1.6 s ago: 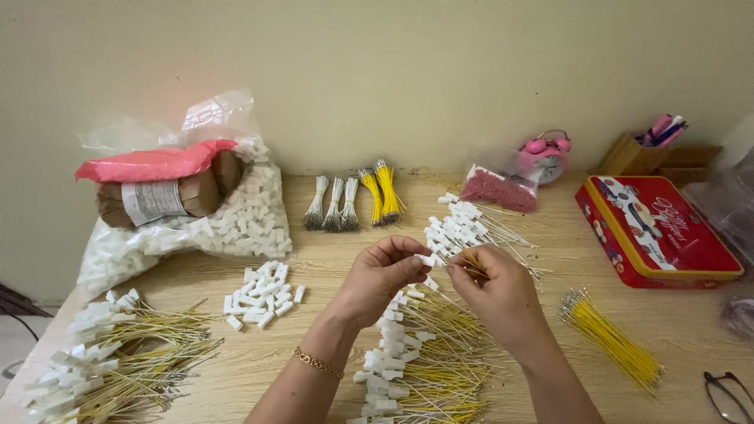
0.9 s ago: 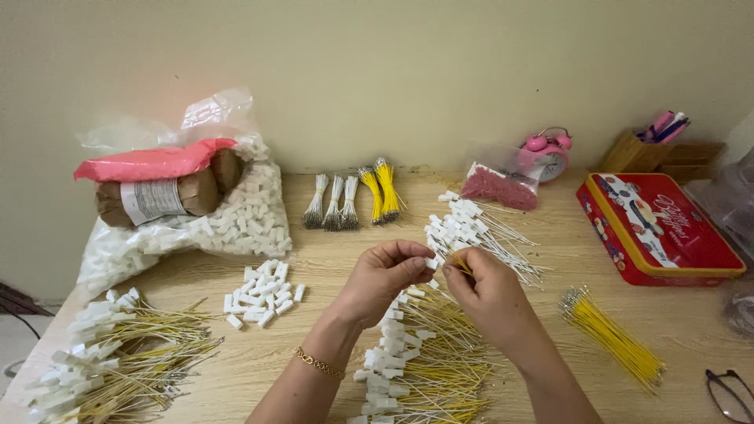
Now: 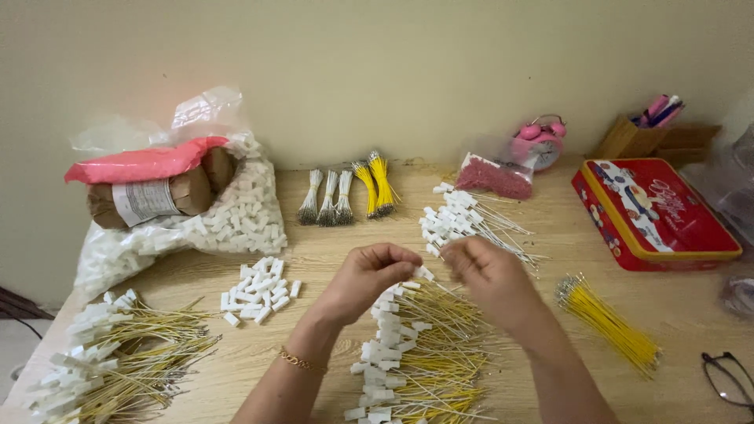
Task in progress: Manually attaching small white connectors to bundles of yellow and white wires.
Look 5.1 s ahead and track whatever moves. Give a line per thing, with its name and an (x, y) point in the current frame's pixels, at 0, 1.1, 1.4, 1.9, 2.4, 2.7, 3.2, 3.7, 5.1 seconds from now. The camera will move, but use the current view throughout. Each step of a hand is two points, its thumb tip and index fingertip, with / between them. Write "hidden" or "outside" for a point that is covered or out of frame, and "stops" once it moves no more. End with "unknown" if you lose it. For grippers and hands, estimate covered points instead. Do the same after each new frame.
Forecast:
left hand: (411, 271)/(414, 261) (410, 259)/(417, 254) (416, 259)/(422, 261) (417, 252)/(424, 259) (406, 248)/(418, 245) (408, 250)/(420, 248) (410, 250)/(419, 250) (413, 252)/(420, 252) (422, 264)/(427, 255)
right hand: (455, 250)/(444, 259) (441, 265)/(436, 265) (434, 270)/(433, 268) (435, 268)/(432, 265) (442, 268)/(439, 263) (439, 274)/(436, 269) (439, 273)/(437, 272) (437, 269)/(437, 266) (441, 276)/(439, 275)

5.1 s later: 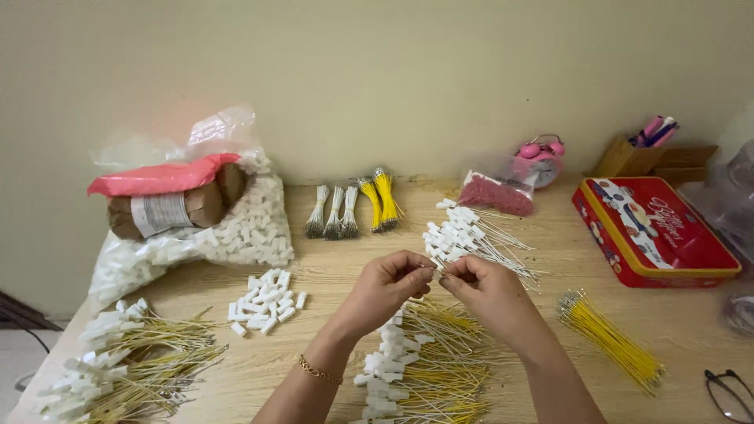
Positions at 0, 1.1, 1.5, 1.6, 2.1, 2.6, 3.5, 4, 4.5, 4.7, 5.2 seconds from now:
small bunch of yellow wires: (462, 277) (471, 272) (466, 271) (460, 271) (453, 274) (486, 261) (466, 267) (464, 271) (466, 272) (461, 273) (457, 271)
white connector with wire: (434, 272) (425, 266) (429, 270) (431, 272) (432, 276) (417, 295) hidden hidden hidden hidden hidden
left hand: (429, 273)/(433, 266) (416, 264)/(421, 256) (419, 267)/(425, 261) (421, 268)/(426, 262) (423, 274)/(428, 270) (416, 297)/(419, 296) (430, 268)/(431, 257) (428, 270)/(431, 271) (422, 263)/(426, 259) (418, 261)/(423, 259) (425, 266)/(427, 264)
right hand: (447, 285)/(445, 284) (451, 276)/(446, 272) (450, 271)/(444, 276) (449, 272)/(441, 277) (443, 278)/(445, 284) (485, 253)/(470, 261) (454, 275)/(453, 271) (448, 278)/(445, 276) (449, 278)/(446, 276) (446, 277)/(439, 273) (447, 278)/(447, 279)

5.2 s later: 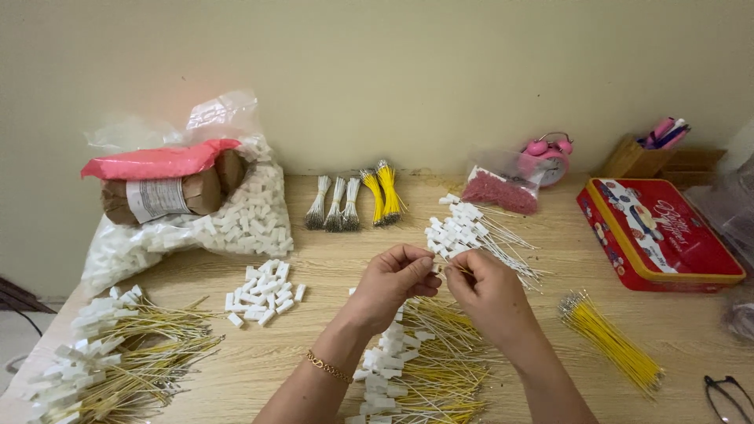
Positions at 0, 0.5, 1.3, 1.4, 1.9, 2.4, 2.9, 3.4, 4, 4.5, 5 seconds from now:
small bunch of yellow wires: (461, 270) (475, 263) (509, 255) (507, 255) (482, 268) (463, 275) (465, 274) (460, 276) (453, 281) hidden hidden
small bunch of yellow wires: hidden hidden hidden hidden hidden hidden hidden hidden hidden (596, 316) (620, 306)
white connector with wire: (435, 269) (418, 290) hidden hidden hidden hidden hidden hidden hidden hidden hidden
white connector with wire: hidden hidden hidden (427, 246) (422, 252) (421, 265) (424, 264) (429, 269) (433, 275) (423, 283) (423, 283)
left hand: (428, 263)/(430, 262) (427, 275)/(425, 273) (430, 255)/(435, 238) (425, 256)/(426, 245) (420, 261)/(423, 254) (410, 260)/(419, 255) (412, 261)/(419, 257) (418, 264)/(426, 259) (423, 269)/(429, 271) (414, 316)/(414, 317) (427, 322)/(430, 323)
right hand: (451, 276)/(450, 278) (476, 258)/(463, 260) (491, 258)/(486, 254) (492, 257)/(484, 256) (472, 271)/(467, 272) (451, 281)/(447, 279) (451, 276)/(449, 276) (451, 279)/(449, 273) (451, 284)/(452, 285) (593, 330)/(618, 317) (623, 317)/(625, 324)

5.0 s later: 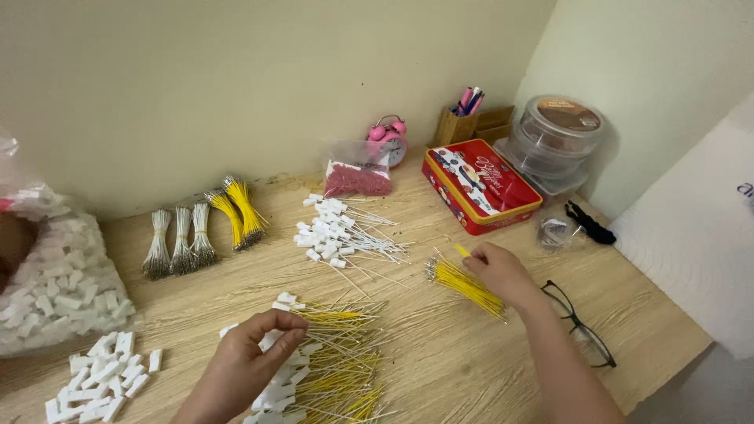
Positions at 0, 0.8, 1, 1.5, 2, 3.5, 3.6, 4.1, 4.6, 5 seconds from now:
small bunch of yellow wires: (464, 253) (350, 246) (374, 238) (366, 256) (330, 270) (327, 280) (328, 281) (323, 283) (319, 281) (349, 262)
white connector with wire: hidden hidden hidden (310, 255) (280, 276) (288, 287) (288, 288) (293, 291) (297, 290) (293, 305)
left hand: (300, 338)/(304, 337) (319, 222)/(349, 223) (298, 251)/(300, 243) (308, 261)/(301, 255) (282, 282)/(290, 269) (275, 284)/(287, 276) (275, 285)/(287, 278) (279, 287)/(291, 282) (286, 289)/(292, 283) (289, 304)/(291, 300)
right hand: (468, 262)/(471, 267) (355, 265)/(350, 264) (374, 251)/(367, 248) (352, 269)/(349, 267) (316, 286)/(312, 282) (315, 295)/(316, 285) (316, 297)/(315, 289) (314, 297)/(313, 288) (313, 296)/(318, 297) (351, 255)/(341, 263)

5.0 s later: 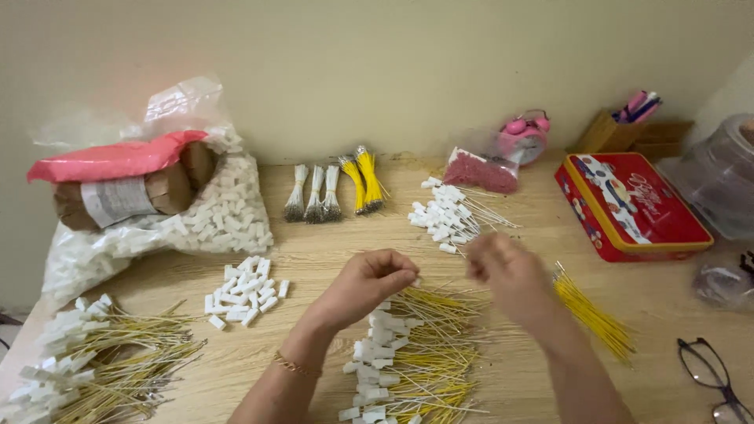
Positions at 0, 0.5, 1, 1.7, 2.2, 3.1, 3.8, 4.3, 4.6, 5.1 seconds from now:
small bunch of yellow wires: (478, 257) (531, 249) (508, 253) (458, 264) (456, 267) (445, 270) (523, 243) (501, 253) (462, 263) (453, 273)
white connector with wire: hidden (443, 235) (445, 238) (413, 262) (414, 264) (421, 271) hidden hidden hidden hidden
white connector with wire: hidden hidden hidden hidden hidden hidden (452, 250) (437, 249) (419, 266) (408, 265)
left hand: (412, 279)/(413, 276) (443, 250)/(442, 230) (446, 251)/(446, 238) (404, 262)/(411, 254) (404, 263)/(411, 254) (413, 269)/(417, 264) (449, 263)/(453, 249) (437, 261)/(439, 250) (413, 271)/(419, 260) (397, 263)/(409, 252)
right hand: (484, 250)/(469, 256) (512, 254)/(513, 254) (486, 264)/(485, 258) (439, 273)/(433, 264) (439, 275)/(437, 266) (438, 279)/(437, 274) (511, 251)/(509, 247) (479, 262)/(476, 259) (446, 271)/(443, 268) (440, 283)/(439, 279)

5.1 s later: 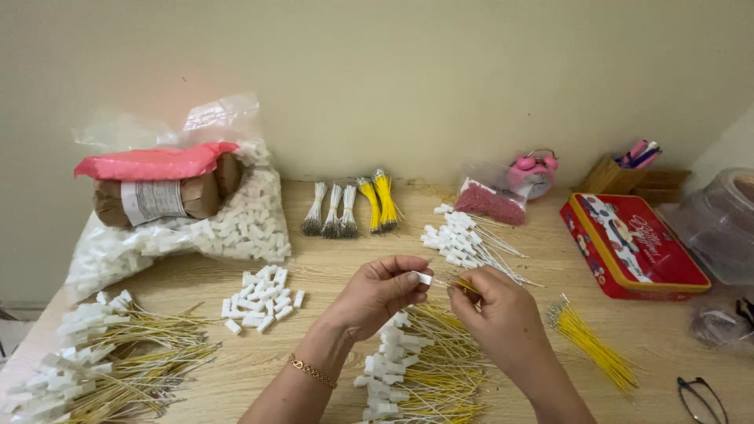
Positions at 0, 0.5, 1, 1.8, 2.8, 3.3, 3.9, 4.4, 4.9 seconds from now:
small bunch of yellow wires: (467, 287) (458, 280) (442, 291) (515, 270) (465, 281) (474, 281) (464, 285) (458, 284) (452, 287)
white connector with wire: (423, 278) (429, 281) (426, 293) hidden hidden hidden hidden hidden hidden
white connector with wire: hidden hidden hidden (435, 242) (438, 282) (429, 278) (429, 283) (436, 291) (430, 288)
left hand: (413, 276)/(424, 266) (419, 279)/(427, 273) (419, 290)/(423, 286) (434, 246)/(429, 241) (433, 286)/(437, 281) (419, 277)/(424, 263) (418, 277)/(422, 264) (427, 282)/(429, 274) (420, 283)/(417, 279)
right hand: (455, 296)/(453, 293) (449, 291)/(449, 284) (441, 301)/(449, 309) (498, 269)/(489, 266) (450, 287)/(447, 286) (457, 286)/(452, 285) (453, 292)/(452, 297) (449, 291)/(451, 300) (440, 294)/(448, 304)

